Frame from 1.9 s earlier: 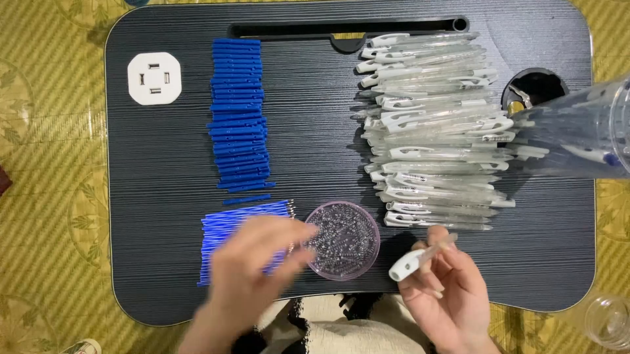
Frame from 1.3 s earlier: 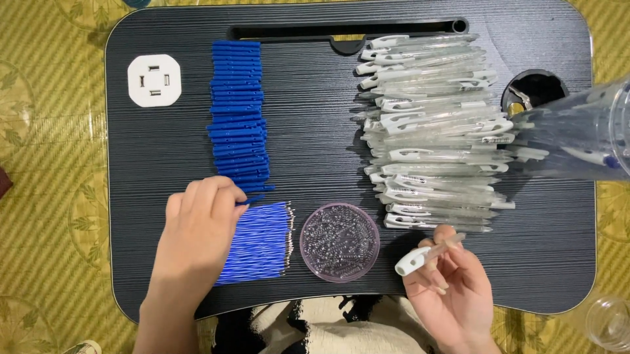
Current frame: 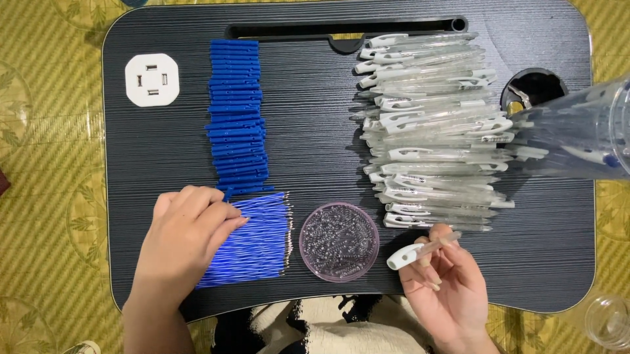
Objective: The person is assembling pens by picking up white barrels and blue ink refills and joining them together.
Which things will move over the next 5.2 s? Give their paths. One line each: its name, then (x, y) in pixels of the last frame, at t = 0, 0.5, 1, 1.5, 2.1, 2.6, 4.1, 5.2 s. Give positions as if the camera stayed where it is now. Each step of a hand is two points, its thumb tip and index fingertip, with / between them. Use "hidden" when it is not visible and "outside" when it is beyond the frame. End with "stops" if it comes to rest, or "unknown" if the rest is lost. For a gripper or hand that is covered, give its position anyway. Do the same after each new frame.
clear pen barrel with white clip: (423, 250) (409, 248) (401, 254) (419, 253) (423, 254) (410, 259) (364, 295) hidden
thin blue ink refill: hidden (328, 246) (372, 262) (405, 255) (413, 255) (404, 260) (374, 296) hidden
dark blue pen plunger: hidden (271, 223) (220, 286) (338, 259) (332, 259) (335, 264) (315, 289) hidden
left hand: (243, 223)/(238, 216) (288, 256)/(282, 247) (268, 293)/(268, 298) (318, 277)/(323, 257) (304, 275)/(316, 254) (312, 282)/(323, 261) (309, 296)/(301, 286) (316, 297)/(320, 273)
right hand: (446, 247)/(442, 241) (426, 251)/(428, 244) (423, 248)/(420, 253) (442, 251)/(437, 248) (442, 257)/(442, 255) (430, 258)/(428, 255) (396, 307)/(393, 300) (629, 217)/(614, 227)

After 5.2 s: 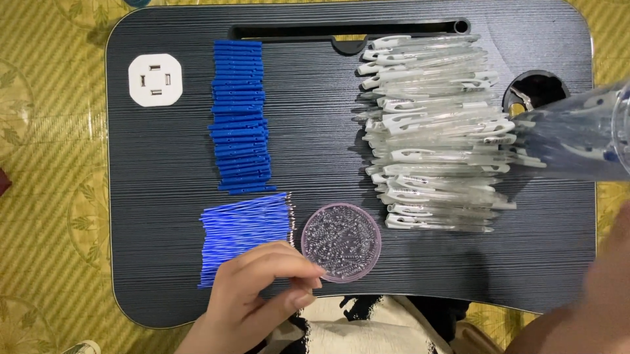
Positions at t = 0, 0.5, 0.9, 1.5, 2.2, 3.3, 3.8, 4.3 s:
clear pen barrel with white clip: (439, 224) (429, 237) (435, 248) (403, 255) (451, 277) (404, 245) (400, 246) (407, 261)
thin blue ink refill: hidden hidden hidden hidden hidden (306, 244) (342, 252) (383, 267)
left hand: (315, 297)/(319, 274) (351, 257)/(350, 249) (350, 260)/(354, 254) (344, 264)/(349, 248) (258, 209)/(250, 197) (302, 251)/(297, 247) (320, 264)/(324, 256) (302, 234)/(295, 203)
right hand: (620, 217)/(605, 228) (442, 246)/(438, 232) (435, 251)/(438, 246) (400, 262)/(401, 248) (428, 260)/(436, 252) (400, 249)/(400, 236) (396, 251)/(396, 240) (396, 264)/(399, 253)

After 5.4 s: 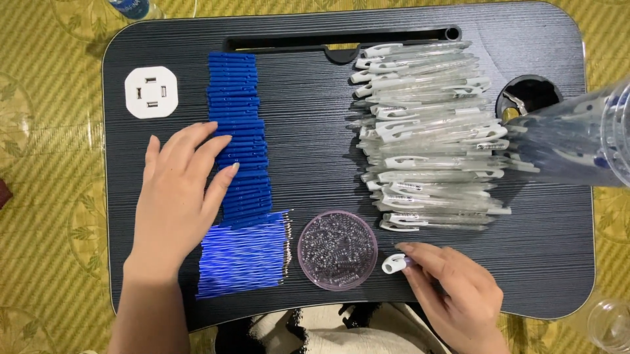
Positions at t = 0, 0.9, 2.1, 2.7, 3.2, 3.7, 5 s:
clear pen barrel with white clip: (415, 265) (414, 264) (397, 287) (387, 298) (381, 292) (383, 344) hidden
thin blue ink refill: (413, 265) (412, 264) (395, 287) (383, 298) hidden hidden hidden
dark blue pen plunger: hidden (244, 170) (337, 279) (350, 297) hidden hidden hidden
left hand: (235, 169)/(227, 141) (233, 179)/(227, 172) (327, 281)/(318, 275) (353, 312)/(352, 295) (342, 285)/(324, 304) (363, 344)/(362, 331) (285, 285)/(296, 252)
right hand: (406, 265)/(408, 250) (405, 265)/(408, 252) (387, 273)/(400, 282) (383, 306)/(367, 295) (375, 295)/(380, 285) (377, 336)/outside (600, 229)/(616, 227)

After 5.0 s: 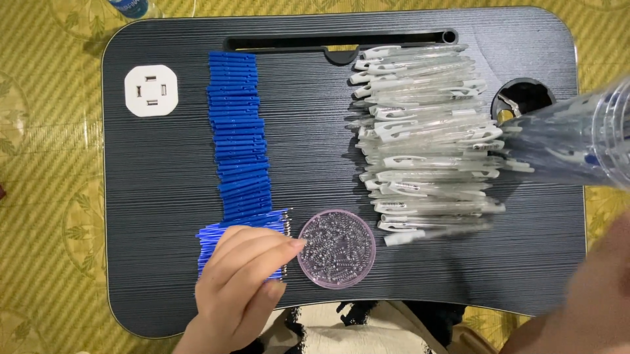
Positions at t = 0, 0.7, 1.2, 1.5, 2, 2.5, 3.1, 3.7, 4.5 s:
clear pen barrel with white clip: (435, 233) (431, 263) (410, 262) (406, 260) (403, 259) (448, 265) (452, 268) (433, 262) (394, 251)
thin blue ink refill: hidden hidden hidden hidden hidden hidden (249, 220) (257, 226) (326, 266)
small metal spring: hidden hidden (353, 259) (356, 260) (354, 273) hidden hidden hidden hidden
left hand: (288, 281)/(298, 249) (336, 261)/(346, 249) (344, 267)/(345, 261) (344, 270)/(348, 264) (351, 285)/(351, 255) (291, 232)/(288, 222) (214, 233)/(209, 219) (208, 244)/(204, 238) (287, 286)/(276, 249)
right hand: (592, 229)/(607, 227) (427, 276)/(417, 255) (399, 272)/(392, 252) (395, 272)/(385, 250) (389, 276)/(379, 255) (409, 268)/(416, 251) (415, 266)/(422, 251) (406, 265)/(409, 248) (371, 263)/(370, 246)

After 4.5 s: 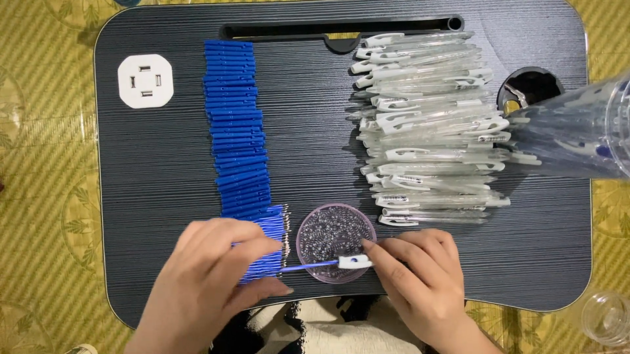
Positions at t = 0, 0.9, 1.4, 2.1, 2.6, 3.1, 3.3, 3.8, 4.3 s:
clear pen barrel with white clip: (387, 259) (403, 259) (392, 258) (394, 284) (391, 301) (394, 282) (390, 290) (392, 290) (389, 298)
thin blue ink refill: (323, 264) (393, 260) hidden hidden hidden hidden hidden hidden hidden
dark blue pen plunger: hidden (247, 215) (321, 254) (340, 288) (343, 310) (335, 275) (337, 290) (334, 291) hidden
left hand: (281, 286)/(270, 248) (247, 225)/(241, 217) (290, 278)/(300, 251) (326, 315)/(322, 289) (330, 324)/(323, 316) (324, 282)/(318, 275) (331, 296)/(325, 290) (324, 295)/(318, 288) (350, 305)/(337, 299)
right hand: (369, 260)/(367, 243) (381, 260)/(381, 244) (373, 264)/(370, 244) (376, 296)/(356, 264) (376, 313)/(353, 291) (377, 280)/(372, 263) (373, 302)/(353, 269) (372, 299)/(371, 273) (366, 307)/(360, 281)

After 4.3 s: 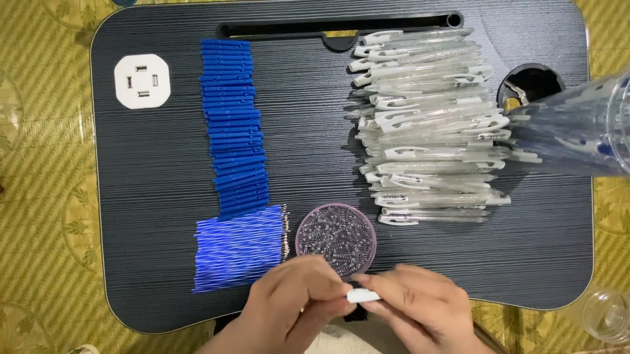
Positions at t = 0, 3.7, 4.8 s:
clear pen barrel with white clip: (431, 217) (435, 242) (431, 265)
left hand: (349, 303)/(336, 298) outside (332, 260)/(329, 252)
right hand: (366, 306)/(359, 279) (412, 259)/(405, 229) (407, 266)/(396, 250)

